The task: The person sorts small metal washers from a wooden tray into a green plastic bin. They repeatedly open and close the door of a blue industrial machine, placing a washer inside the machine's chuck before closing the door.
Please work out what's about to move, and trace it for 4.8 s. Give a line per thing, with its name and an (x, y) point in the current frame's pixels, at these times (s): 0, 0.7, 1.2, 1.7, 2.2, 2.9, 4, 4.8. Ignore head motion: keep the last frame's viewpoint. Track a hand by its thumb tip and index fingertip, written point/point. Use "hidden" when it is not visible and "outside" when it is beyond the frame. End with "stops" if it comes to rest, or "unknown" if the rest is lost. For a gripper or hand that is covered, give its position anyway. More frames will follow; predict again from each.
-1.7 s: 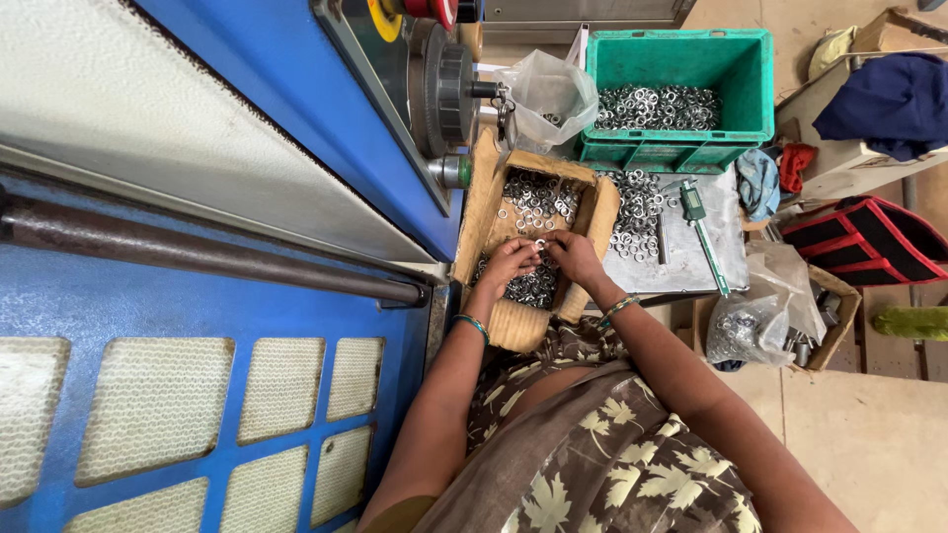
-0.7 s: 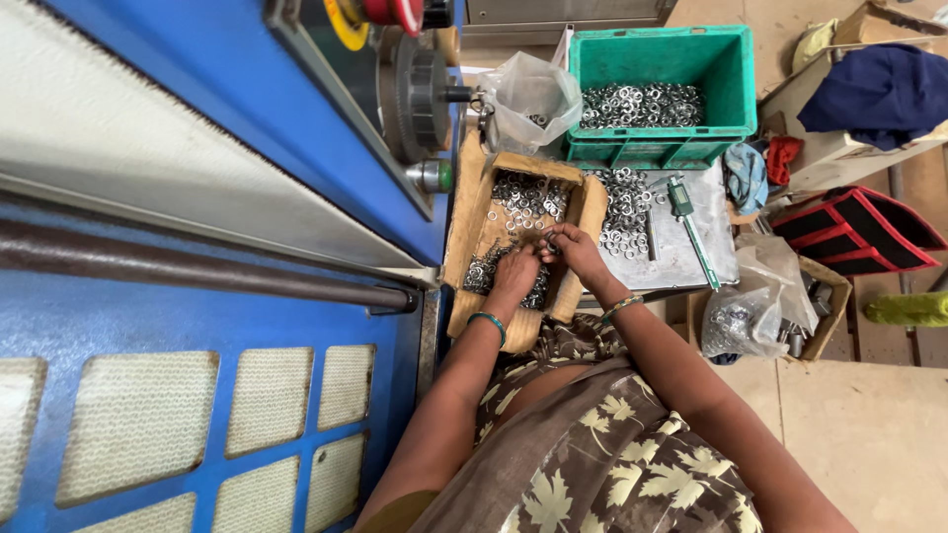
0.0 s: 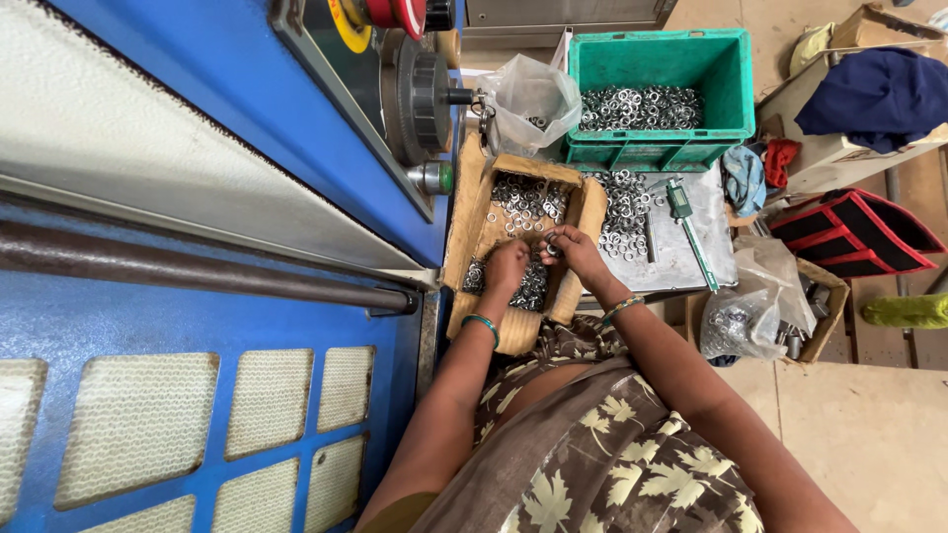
stack of metal washers: (551, 247) (552, 249) (553, 248) (563, 248) stops
left hand: (524, 256)/(524, 252) (525, 253)/(525, 235) (516, 245)/(528, 241) (531, 259)/(531, 252) (545, 261)/(541, 267) (538, 244)/(538, 252) (550, 260)/(544, 244) (536, 260)/(537, 248)
right hand: (553, 235)/(546, 236) (554, 233)/(546, 234) (555, 233)/(547, 233) (568, 230)/(557, 228) stops

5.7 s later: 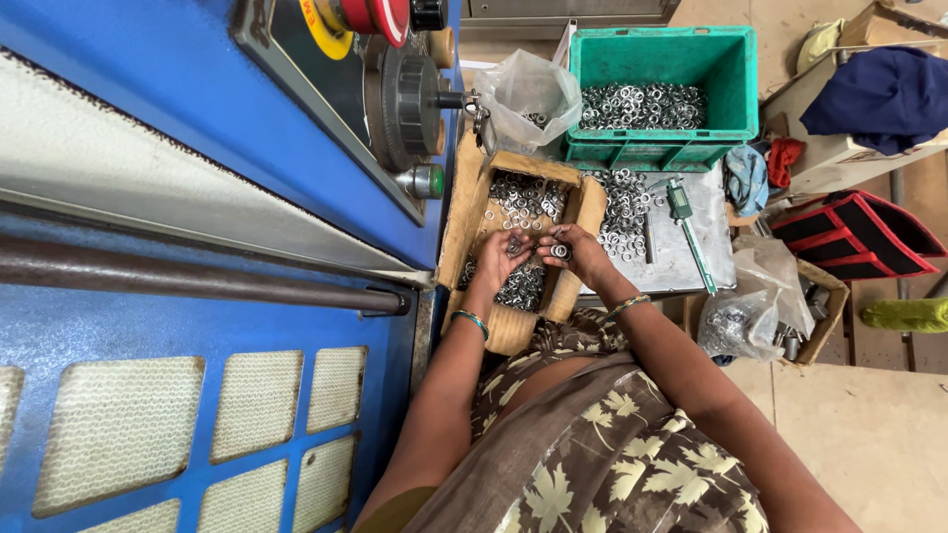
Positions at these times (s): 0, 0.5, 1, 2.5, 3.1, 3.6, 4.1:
left hand: (505, 230)/(519, 231) (502, 215)/(526, 207) (546, 218)/(574, 224) (524, 251)/(521, 245) (542, 253)/(539, 241) (551, 262)/(547, 258) (556, 259)/(553, 251)
right hand: (564, 230)/(554, 231) (565, 225)/(555, 229) (569, 219)/(554, 223) (574, 222)/(568, 222) (580, 234)/(563, 230) (587, 223)/(567, 215) (585, 224)/(567, 214)

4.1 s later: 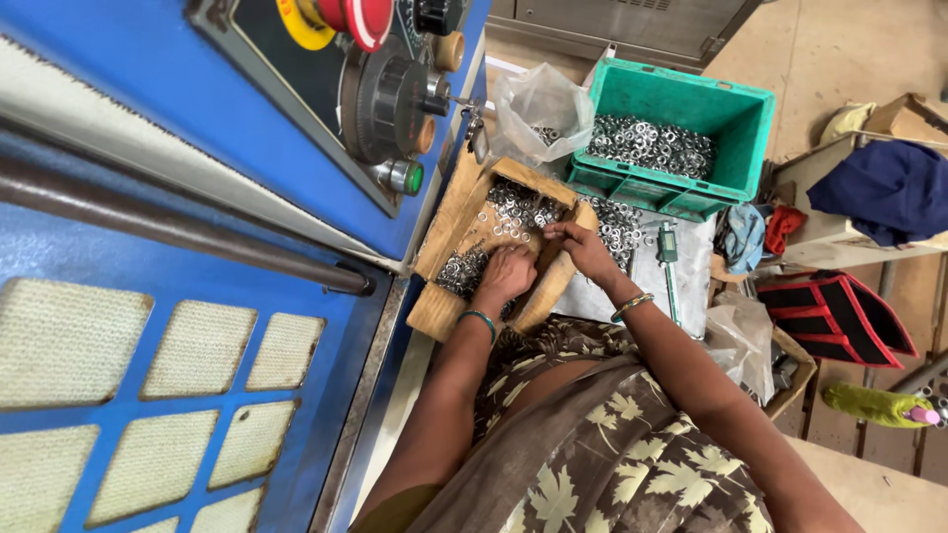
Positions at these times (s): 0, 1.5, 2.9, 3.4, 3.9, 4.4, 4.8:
left hand: (529, 270)/(529, 263) (492, 246)/(493, 239) (494, 249)/(499, 245) (496, 259)/(496, 255) (486, 268)/(488, 270) (484, 261)/(487, 258) (491, 250)/(480, 250)
right hand: (563, 241)/(547, 229) (564, 244)/(550, 234) (562, 240)/(550, 231) (532, 271)/(524, 262) (533, 269)/(524, 264) (526, 270)/(517, 268) (527, 271)/(517, 270)

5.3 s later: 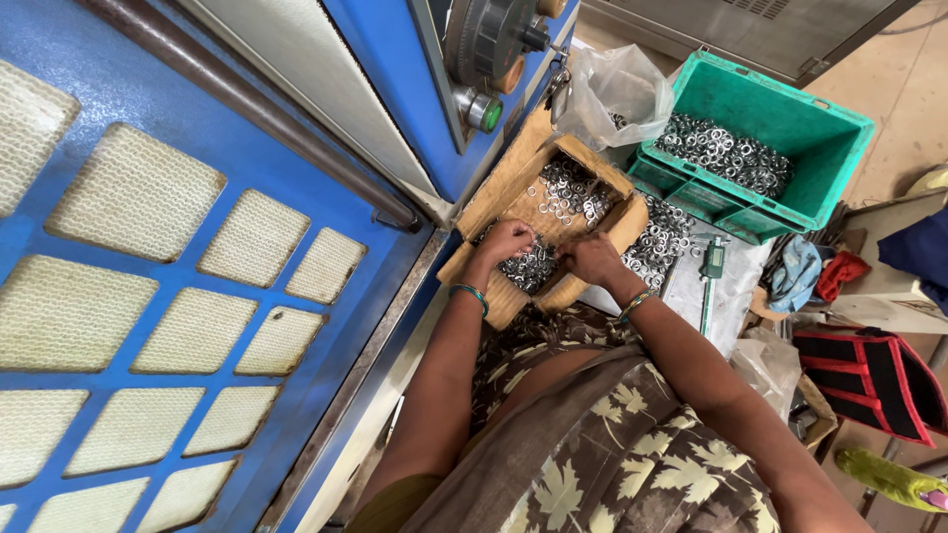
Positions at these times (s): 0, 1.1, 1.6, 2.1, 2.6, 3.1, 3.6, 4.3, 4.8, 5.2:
left hand: (535, 234)/(537, 236) (519, 235)/(520, 229) (509, 230)/(510, 232) (506, 225)/(509, 225) (507, 231)/(513, 227) (507, 228)/(509, 228) (513, 221)/(506, 216) (511, 232)/(513, 233) (522, 224)/(519, 222) (523, 220)/(523, 229)

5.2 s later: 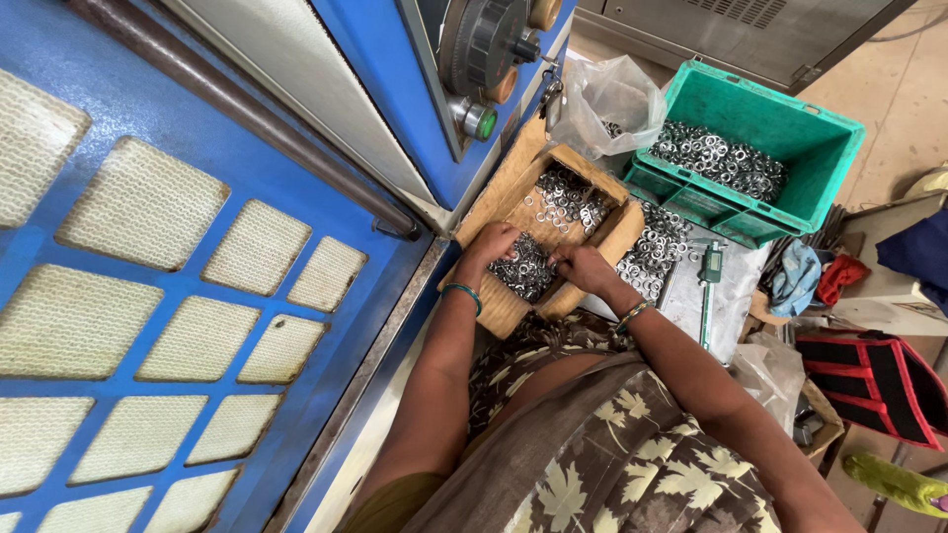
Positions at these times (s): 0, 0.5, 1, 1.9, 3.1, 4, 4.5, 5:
single metal washer: hidden hidden hidden (537, 251) (531, 242) (526, 253) (520, 263) (510, 253)
left hand: (519, 230)/(519, 239) (524, 248)/(524, 244) (524, 248)/(527, 243) (532, 250)/(533, 250) (529, 237)/(530, 238) (535, 243)/(530, 238) (525, 252)/(524, 247) (517, 247)/(508, 240)
right hand: (559, 267)/(551, 260) (560, 265)/(550, 258) (557, 262)/(548, 256) (546, 258)/(540, 253) (544, 250)/(536, 246) (521, 259)/(514, 262) (515, 261)/(511, 255) (507, 255)/(508, 247)

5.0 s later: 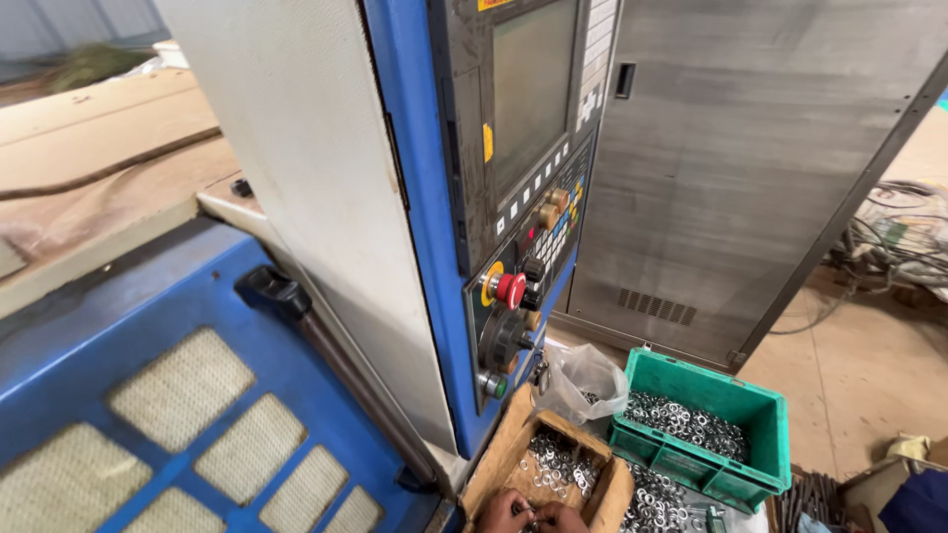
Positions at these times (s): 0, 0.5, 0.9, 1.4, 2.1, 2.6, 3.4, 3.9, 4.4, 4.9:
blue sliding machine door: (185, 429) (185, 429) (185, 429) (185, 429) outside outside outside outside hidden hidden
single metal washer: (533, 518) hidden hidden hidden hidden (520, 502) (401, 507) outside outside outside
left hand: (538, 510)/(529, 502) (516, 500)/(511, 498) (502, 497)/(511, 494) (528, 491)/(513, 497) (384, 382)/(383, 377) (389, 375)/(390, 381) outside outside outside outside
right hand: (531, 522)/(531, 512) (517, 517)/(513, 507) (516, 520)/(516, 515) (532, 525)/(533, 520) outside (521, 500)/(518, 501) (416, 499)/(408, 508) outside outside outside

